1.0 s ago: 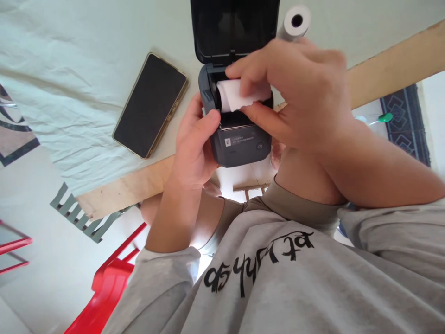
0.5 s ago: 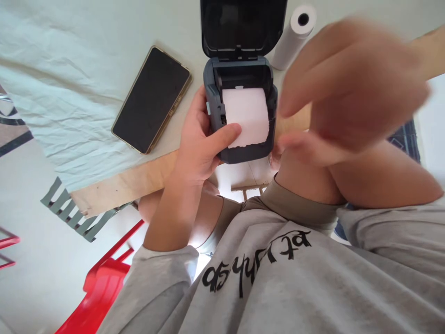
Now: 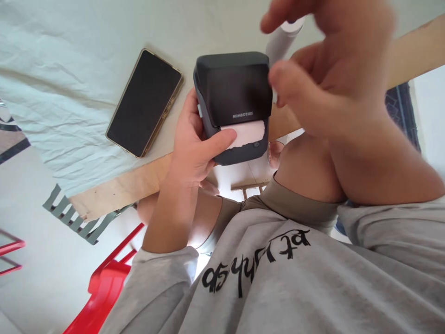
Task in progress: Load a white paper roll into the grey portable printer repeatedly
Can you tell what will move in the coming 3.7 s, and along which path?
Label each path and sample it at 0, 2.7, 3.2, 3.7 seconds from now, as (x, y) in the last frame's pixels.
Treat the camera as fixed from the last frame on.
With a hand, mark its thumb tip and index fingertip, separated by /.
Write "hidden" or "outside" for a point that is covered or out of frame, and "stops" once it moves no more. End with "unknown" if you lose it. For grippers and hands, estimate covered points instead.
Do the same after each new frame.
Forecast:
white paper roll with wide black core: (243, 133) hidden hidden outside
left hand: (240, 128)/(223, 92) (208, 97)/(219, 86) (217, 95)/(221, 82) (218, 95)/(220, 82)

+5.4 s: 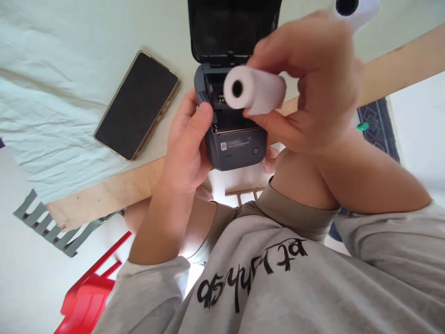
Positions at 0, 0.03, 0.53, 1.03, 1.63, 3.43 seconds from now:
white paper roll with narrow core: (254, 90) (249, 93) (235, 118) (241, 118) (245, 151) (231, 108)
left hand: (208, 94)/(222, 85) (208, 94)/(222, 84) (219, 113)/(224, 94) (236, 145)/(218, 89) (228, 130)/(223, 92) (210, 101)/(222, 84)
right hand: (250, 100)/(243, 61) (247, 104)/(239, 76) (246, 138)/(245, 138) (310, 35)/(289, 8) (246, 129)/(235, 71) (229, 79)/(227, 78)

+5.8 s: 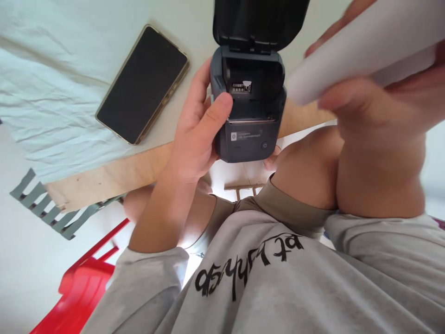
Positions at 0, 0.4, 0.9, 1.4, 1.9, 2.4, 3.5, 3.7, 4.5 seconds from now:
white paper roll with wide black core: (321, 39) (295, 56) (259, 80) (246, 100) (253, 109) (252, 137) (248, 131) (249, 133) (251, 90)
left hand: (226, 86)/(232, 58) (227, 93)/(228, 59) (214, 63)/(223, 47) (242, 113)/(238, 59) (248, 133)/(233, 59) (247, 101)/(238, 72) (218, 92)/(232, 68) (214, 86)/(237, 85) (234, 84)/(256, 64)

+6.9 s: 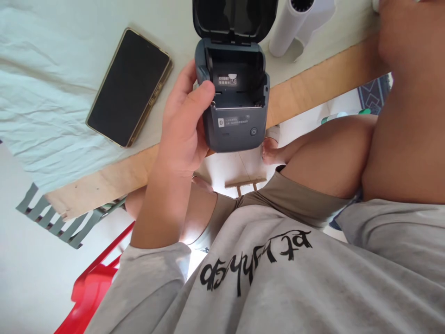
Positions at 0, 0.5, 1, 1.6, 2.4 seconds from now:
white paper roll with narrow core: hidden hidden (242, 50) (239, 65) (228, 75)
left hand: (215, 79)/(220, 59) (212, 80)/(215, 56) (208, 82)/(206, 57) (210, 81)/(209, 57) (210, 81)/(212, 60)

